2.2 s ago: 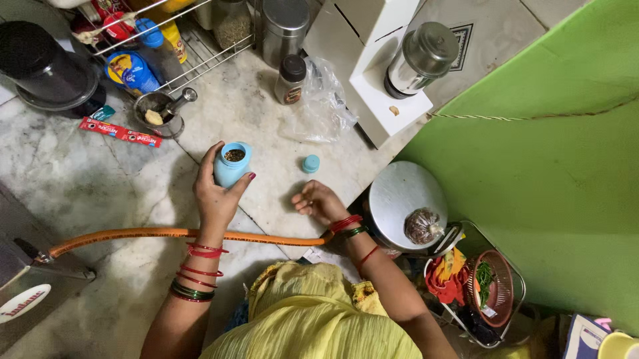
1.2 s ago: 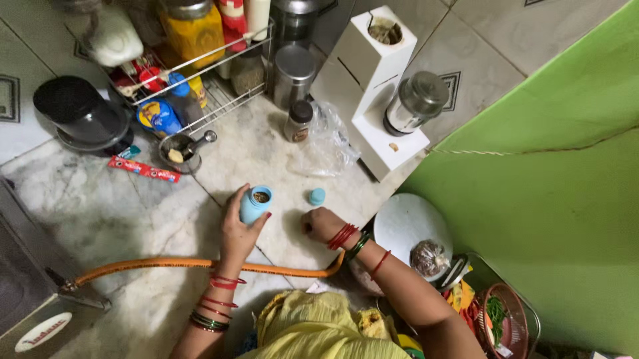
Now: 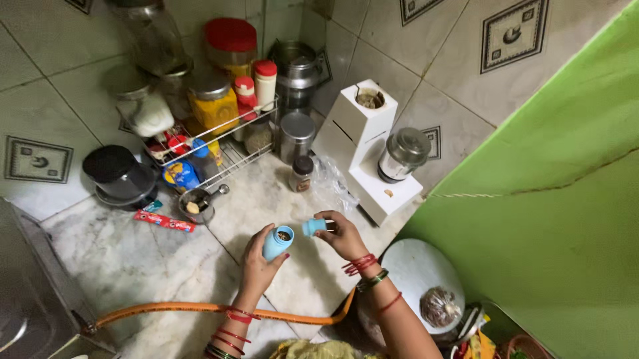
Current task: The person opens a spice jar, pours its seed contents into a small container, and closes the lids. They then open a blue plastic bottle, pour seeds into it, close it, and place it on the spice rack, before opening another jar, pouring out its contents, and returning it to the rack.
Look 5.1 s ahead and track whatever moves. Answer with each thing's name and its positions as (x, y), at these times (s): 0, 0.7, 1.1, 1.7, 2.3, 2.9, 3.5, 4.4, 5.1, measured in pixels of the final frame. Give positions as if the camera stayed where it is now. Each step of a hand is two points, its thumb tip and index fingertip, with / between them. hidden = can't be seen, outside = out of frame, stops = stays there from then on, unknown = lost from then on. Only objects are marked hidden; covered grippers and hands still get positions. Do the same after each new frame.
light blue plastic bottle: (278, 242) (274, 236) (319, 233) (340, 196) (338, 187) (339, 183) (334, 182) (306, 220) (303, 221)
light blue bottle cap: (313, 227) (325, 233) (332, 237) stops
handful of small brown seeds: hidden hidden hidden hidden hidden (356, 210) (350, 212) (345, 199) (327, 196)
left hand: (286, 254)/(271, 225) (291, 243)/(268, 217) (332, 250)/(309, 211) (323, 211)/(334, 174) (325, 192)/(345, 169) (327, 189)/(346, 167) (322, 187)/(340, 165) (313, 236)/(295, 206) (302, 238)/(289, 206)
right hand: (318, 232)/(318, 216) (324, 240)/(325, 225) (319, 229)/(301, 224) (373, 200)/(357, 187) (368, 195)/(353, 180) (366, 196)/(353, 185) (361, 196)/(350, 187) (354, 185)/(345, 181) (344, 177)/(326, 185)

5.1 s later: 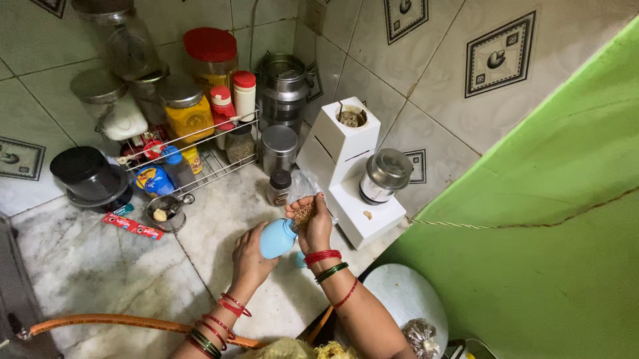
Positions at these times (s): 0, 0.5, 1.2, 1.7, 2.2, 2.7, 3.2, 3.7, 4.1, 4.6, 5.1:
light blue plastic bottle: (278, 238) (275, 236) (252, 245) (64, 320) outside outside (167, 319) (225, 266) (228, 262) (232, 287) (227, 256)
light blue bottle cap: (300, 259) (300, 259) (300, 259) (300, 259) (300, 259) (300, 259) (300, 259) (275, 244) (236, 258) (238, 274) (236, 245)
left hand: (275, 256)/(264, 222) (279, 255)/(264, 221) (260, 264)/(235, 230) (111, 325)/(56, 306) outside outside (183, 338)/(148, 303) (227, 287)/(207, 249) (220, 279)/(213, 242) (233, 313)/(243, 275) (228, 274)/(219, 240)
right hand: (323, 195)/(303, 202) (322, 192)/(285, 202) (291, 227)/(275, 207) (216, 312)/(214, 308) outside/(140, 357) (138, 323)/(137, 324) (259, 270)/(259, 259) (282, 247)/(281, 231) (253, 262)/(242, 256) (263, 272)/(250, 280) (246, 259)/(236, 240)

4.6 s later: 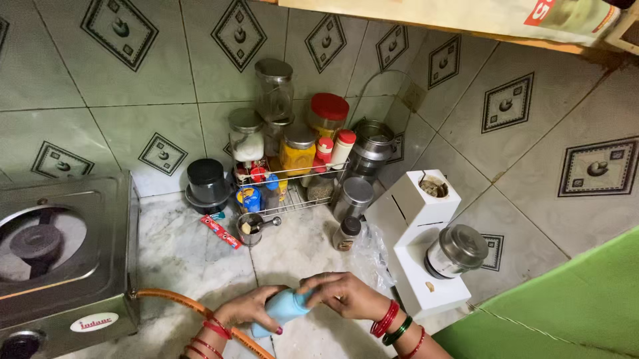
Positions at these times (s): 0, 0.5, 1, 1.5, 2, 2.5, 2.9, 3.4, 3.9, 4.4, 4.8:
light blue plastic bottle: (283, 307) (287, 276) (289, 267) (298, 241) (310, 185) hidden hidden hidden hidden hidden hidden
light blue bottle cap: (307, 296) (312, 270) (315, 260) (323, 235) (321, 194) hidden hidden hidden hidden hidden hidden
small glass spice jar: (258, 178) (258, 178) (258, 178) (258, 178) (258, 178) (258, 178) (258, 178) (258, 178) (258, 178) (265, 182) (273, 186)
red jar lid: (258, 175) (258, 175) (258, 175) (258, 175) (258, 175) (258, 175) (258, 175) (258, 175) (258, 175) (267, 183) (278, 188)
small jar with blue lid: (272, 191) (272, 191) (272, 191) (272, 191) (272, 191) (272, 191) (275, 180) (307, 178) (307, 181) stops
left hand: (278, 333)/(294, 299) (283, 294)/(284, 259) (278, 278)/(280, 246) (291, 256)/(289, 221) (268, 233)/(255, 212) (236, 202)/(236, 195) (246, 192)/(248, 181) (256, 189)/(252, 173) (267, 187)/(259, 167) (260, 198)/(264, 187) (254, 201)/(247, 193)
right hand: (322, 302)/(311, 306) (313, 284)/(307, 265) (311, 267)/(313, 254) (321, 234)/(322, 240) (315, 192)/(330, 194) (291, 167)/(293, 161) (266, 189)/(280, 183) (300, 184)/(313, 176) (301, 182)/(316, 173) (268, 200)/(273, 191) (277, 207)/(282, 183)

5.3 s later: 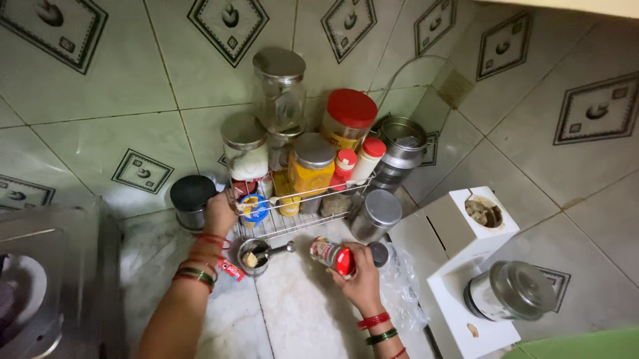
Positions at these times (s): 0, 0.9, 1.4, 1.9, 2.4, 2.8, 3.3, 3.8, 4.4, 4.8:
small glass spice jar: (327, 253) outside outside outside (356, 322) (378, 350) (374, 349) outside outside outside
red jar lid: (343, 261) outside outside (385, 343) (375, 330) (369, 322) (364, 324) (347, 330) (348, 335) (356, 344)
handful of cardamom pods: hidden hidden outside outside (387, 351) (385, 338) (381, 332) (392, 341) (405, 349) (405, 352)
left hand: (235, 199)/(235, 196) outside/(356, 354) outside outside/(385, 351) (371, 328)/(371, 310) outside/(372, 326) outside/(368, 324) outside/(356, 330) outside/(355, 336) outside/(358, 344)
right hand: (330, 271)/(345, 246) outside/(363, 355) outside (425, 355)/(404, 338) (380, 320)/(369, 308) (401, 326)/(394, 317) (399, 323)/(390, 313) (406, 327)/(398, 320) (421, 334)/(412, 327) (426, 332)/(414, 334)

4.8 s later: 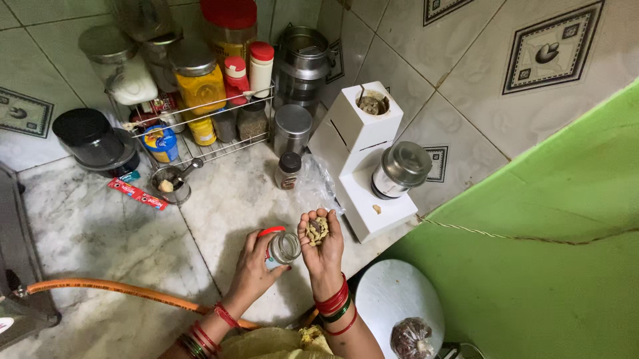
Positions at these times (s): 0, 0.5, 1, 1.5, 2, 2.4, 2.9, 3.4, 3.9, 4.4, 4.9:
handful of cardamom pods: (316, 230) (315, 231) (315, 231) (316, 231) (314, 233) (312, 235) (311, 236) (312, 235) (311, 237) (309, 235) (308, 240)
right hand: (334, 212)/(322, 215) (337, 212)/(322, 218) (335, 211)/(320, 219) (339, 211)/(317, 216) (337, 211)/(319, 218) (337, 209)/(319, 220) (338, 209)/(320, 223) (342, 210)/(313, 215) (338, 210)/(318, 222) (342, 210)/(314, 218) (339, 210)/(317, 227)

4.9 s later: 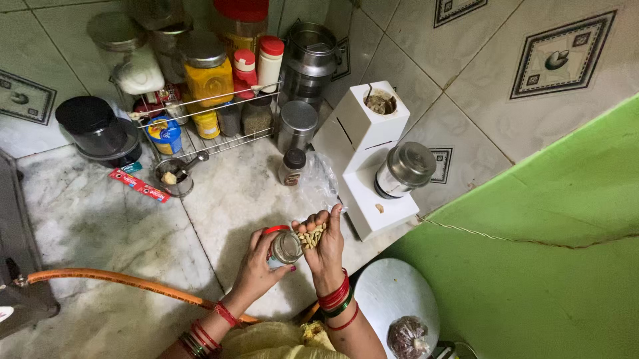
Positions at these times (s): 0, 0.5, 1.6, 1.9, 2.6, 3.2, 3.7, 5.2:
small glass spice jar: (284, 248) (285, 248) (282, 248) (272, 245) (289, 228) (298, 224) (300, 234) (289, 245)
red jar lid: (276, 228) (275, 229) (274, 228) (255, 223) (277, 203) (284, 209) (289, 214) (280, 226)
handful of cardamom pods: (312, 236) (311, 236) (282, 250) (272, 243) hidden hidden (321, 231) (321, 233)
left hand: (291, 267)/(278, 231) (290, 267)/(277, 232) (290, 262)/(279, 228) (287, 248)/(261, 224) (272, 241)/(276, 209) (301, 224)/(303, 213) (301, 257)/(296, 217) (299, 262)/(287, 227)
right hand: (342, 207)/(321, 223) (346, 209)/(315, 221) (348, 239)/(296, 221) (299, 254)/(295, 225) (329, 222)/(307, 211) (325, 221)/(316, 213) (339, 219)/(331, 210) (348, 213)/(328, 219)

